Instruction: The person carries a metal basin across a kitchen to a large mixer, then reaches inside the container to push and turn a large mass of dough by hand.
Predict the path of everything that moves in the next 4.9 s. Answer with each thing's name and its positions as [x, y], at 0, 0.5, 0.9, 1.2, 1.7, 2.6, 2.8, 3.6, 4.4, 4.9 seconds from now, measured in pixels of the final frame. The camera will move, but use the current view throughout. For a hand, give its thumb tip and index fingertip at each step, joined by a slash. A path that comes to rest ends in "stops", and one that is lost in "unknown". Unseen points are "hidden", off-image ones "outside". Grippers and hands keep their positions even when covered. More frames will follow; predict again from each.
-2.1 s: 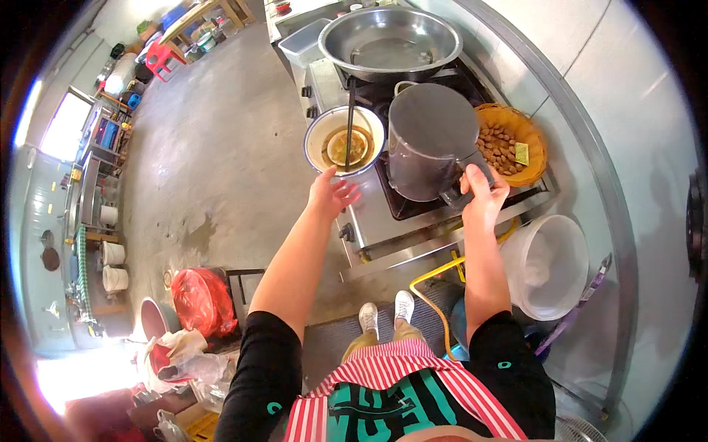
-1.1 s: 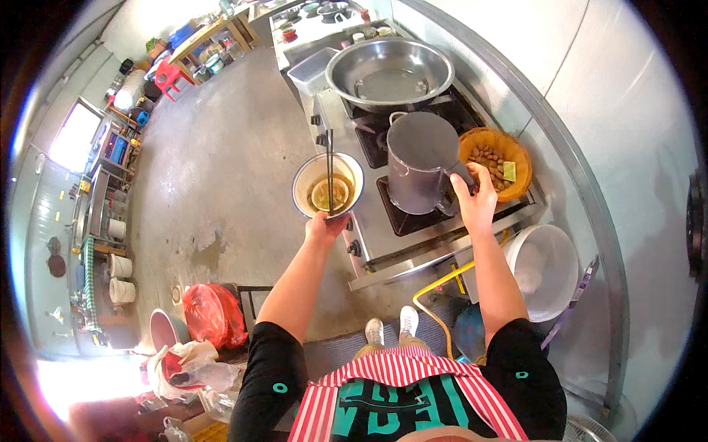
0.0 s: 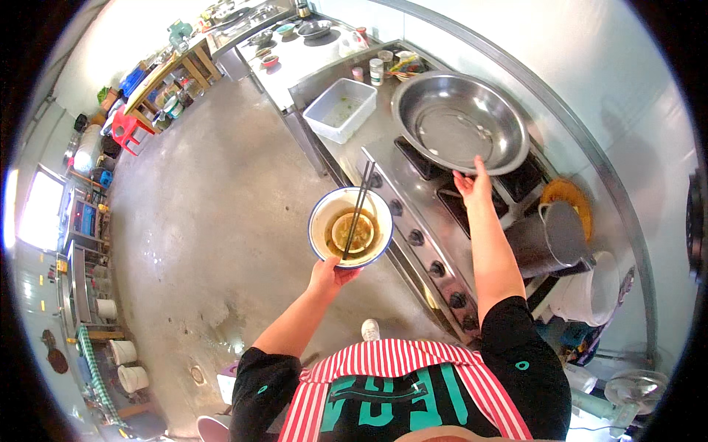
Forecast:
white enamel bowl with chopsticks: [351, 228] [320, 153] [370, 116] [392, 122] [387, 126] hidden hidden hidden hidden hidden
large metal basin: [459, 124] [434, 107] [455, 55] [519, 65] [592, 359] outside outside hidden hidden hidden
left hand: [334, 261]/[344, 256] [306, 175]/[315, 174] [358, 129]/[365, 134] [379, 133]/[386, 138] [373, 137]/[378, 141] [611, 421]/[636, 400] unknown
right hand: [471, 159]/[466, 171] [462, 153]/[460, 156] [485, 110]/[483, 114] [547, 128]/[547, 137] outside outside outside unknown

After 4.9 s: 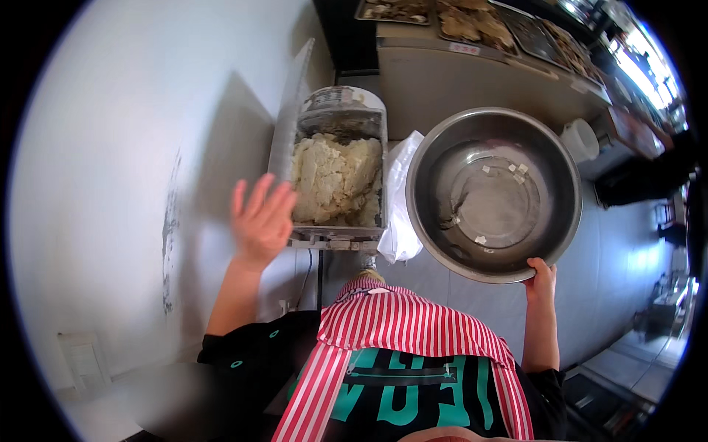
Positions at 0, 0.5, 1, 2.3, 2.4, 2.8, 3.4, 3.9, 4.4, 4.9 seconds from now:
large metal basin: [493, 196] [437, 149] [459, 149] [416, 97] [414, 94] [425, 114] [455, 121] [436, 116] [418, 101] [425, 84]
curved metal mixer lid: [288, 116] [223, 159] [227, 172] stops
left hand: [284, 212]/[292, 196] [181, 207]/[165, 193] [358, 184]/[343, 162] [318, 198]/[309, 186] [318, 202]/[309, 190] [321, 193]/[303, 185] [316, 201]/[308, 185] [311, 206]/[306, 195] [311, 205]/[304, 197] [311, 199]/[301, 186]
right hand: [532, 260]/[535, 251] [509, 194]/[507, 191] [517, 198]/[518, 190] [493, 136]/[492, 121] [492, 132]/[492, 117] [508, 149]/[511, 137] [526, 168]/[532, 156] [511, 156]/[514, 141] [497, 137]/[500, 120] [503, 120]/[508, 107]

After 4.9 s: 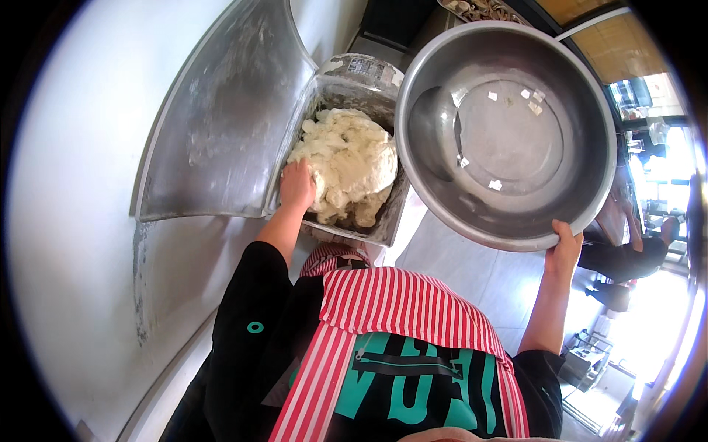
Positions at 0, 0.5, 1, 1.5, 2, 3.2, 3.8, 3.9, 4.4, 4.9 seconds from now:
large metal basin: [506, 136] [514, 177] [510, 174] [490, 141] [499, 131] [503, 156] [512, 168] [512, 170] [513, 176] [511, 181]
left hand: [311, 178]/[304, 158] [345, 164]/[331, 127] [320, 181]/[326, 156] [321, 184]/[326, 165] [317, 176]/[316, 165] [321, 174]/[302, 163] [343, 165]/[324, 139] [351, 175]/[339, 144] [318, 170]/[322, 159] [317, 176]/[316, 159]
right hand: [557, 223]/[563, 208] [547, 262]/[552, 252] [544, 265]/[551, 253] [538, 236]/[546, 217] [542, 227]/[553, 210] [543, 250]/[551, 239] [544, 261]/[551, 250] [543, 263]/[549, 251] [542, 269]/[547, 260] [543, 279]/[548, 269]

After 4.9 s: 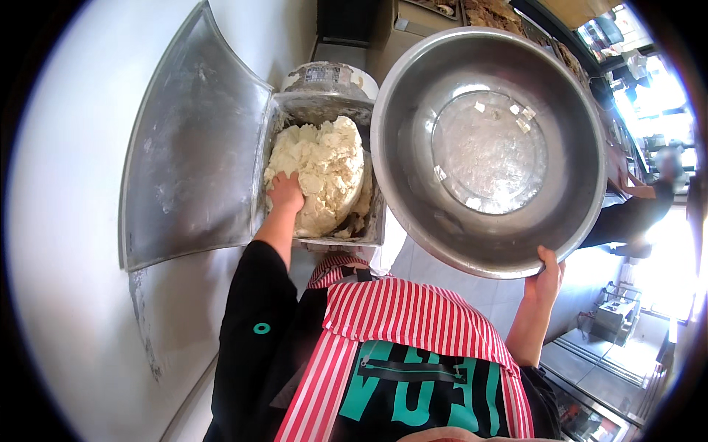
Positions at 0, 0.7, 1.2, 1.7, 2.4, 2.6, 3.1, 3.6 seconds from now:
large metal basin: [488, 152] [495, 167] [491, 164] [491, 166] [486, 165] [489, 169] stops
left hand: [298, 192]/[294, 176] [304, 201]/[292, 183] [330, 187]/[318, 161] [299, 209]/[292, 200] [290, 208]/[281, 203] stops

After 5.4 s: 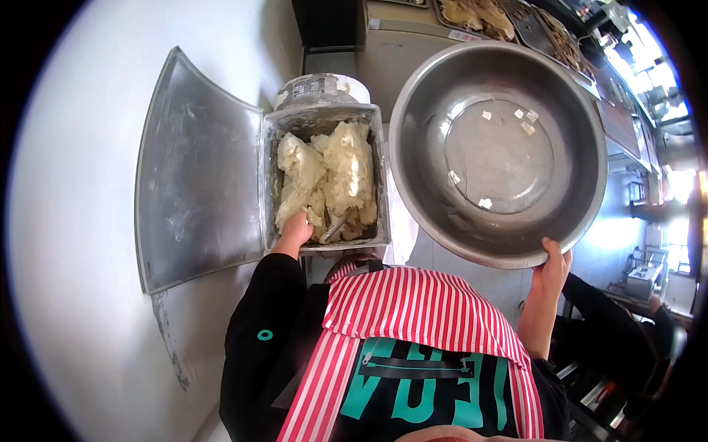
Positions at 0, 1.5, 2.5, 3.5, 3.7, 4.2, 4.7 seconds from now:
left hand: [309, 225]/[305, 215] [299, 218]/[279, 200] [307, 219]/[304, 203] [347, 185]/[344, 168] [325, 186]/[328, 172] [307, 218]/[301, 201] [361, 216]/[351, 191]

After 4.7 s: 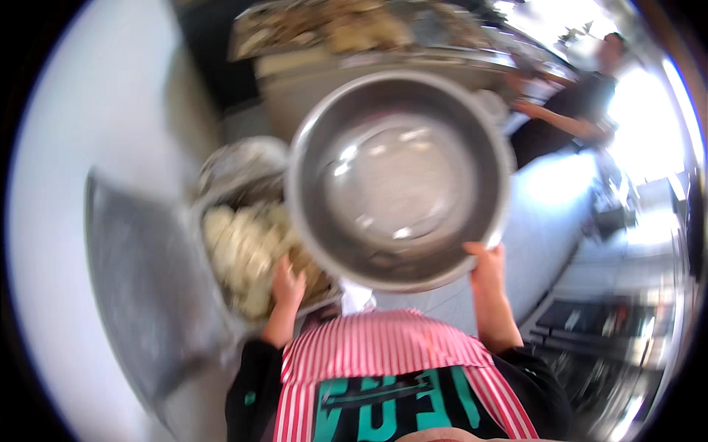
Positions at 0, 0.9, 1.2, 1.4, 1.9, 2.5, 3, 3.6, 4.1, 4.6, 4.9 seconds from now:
large metal basin: [398, 181] [407, 187] [396, 180] [397, 184] [377, 180] [386, 179] [376, 180] [390, 183] stops
large mass of dough: [257, 254] [269, 242] [265, 249] [269, 248] [271, 258] [275, 254] [268, 258] [268, 256] [266, 239] [258, 256] [263, 255]
left hand: [304, 271]/[287, 252] [265, 275]/[241, 260] [273, 264]/[243, 250] [271, 247]/[239, 242] [266, 276]/[235, 273] [246, 276]/[236, 263] [268, 273]/[241, 265] [294, 235]/[272, 225] [270, 234]/[259, 218] [245, 284]/[215, 272] [245, 277]/[223, 257]
right hand: [471, 247]/[474, 233] [483, 247]/[487, 232] [481, 235]/[483, 218] [483, 235]/[486, 218] [467, 222]/[468, 205] [473, 226]/[475, 206] [467, 221]/[468, 206] [476, 230]/[477, 214] [474, 227]/[474, 209] stops

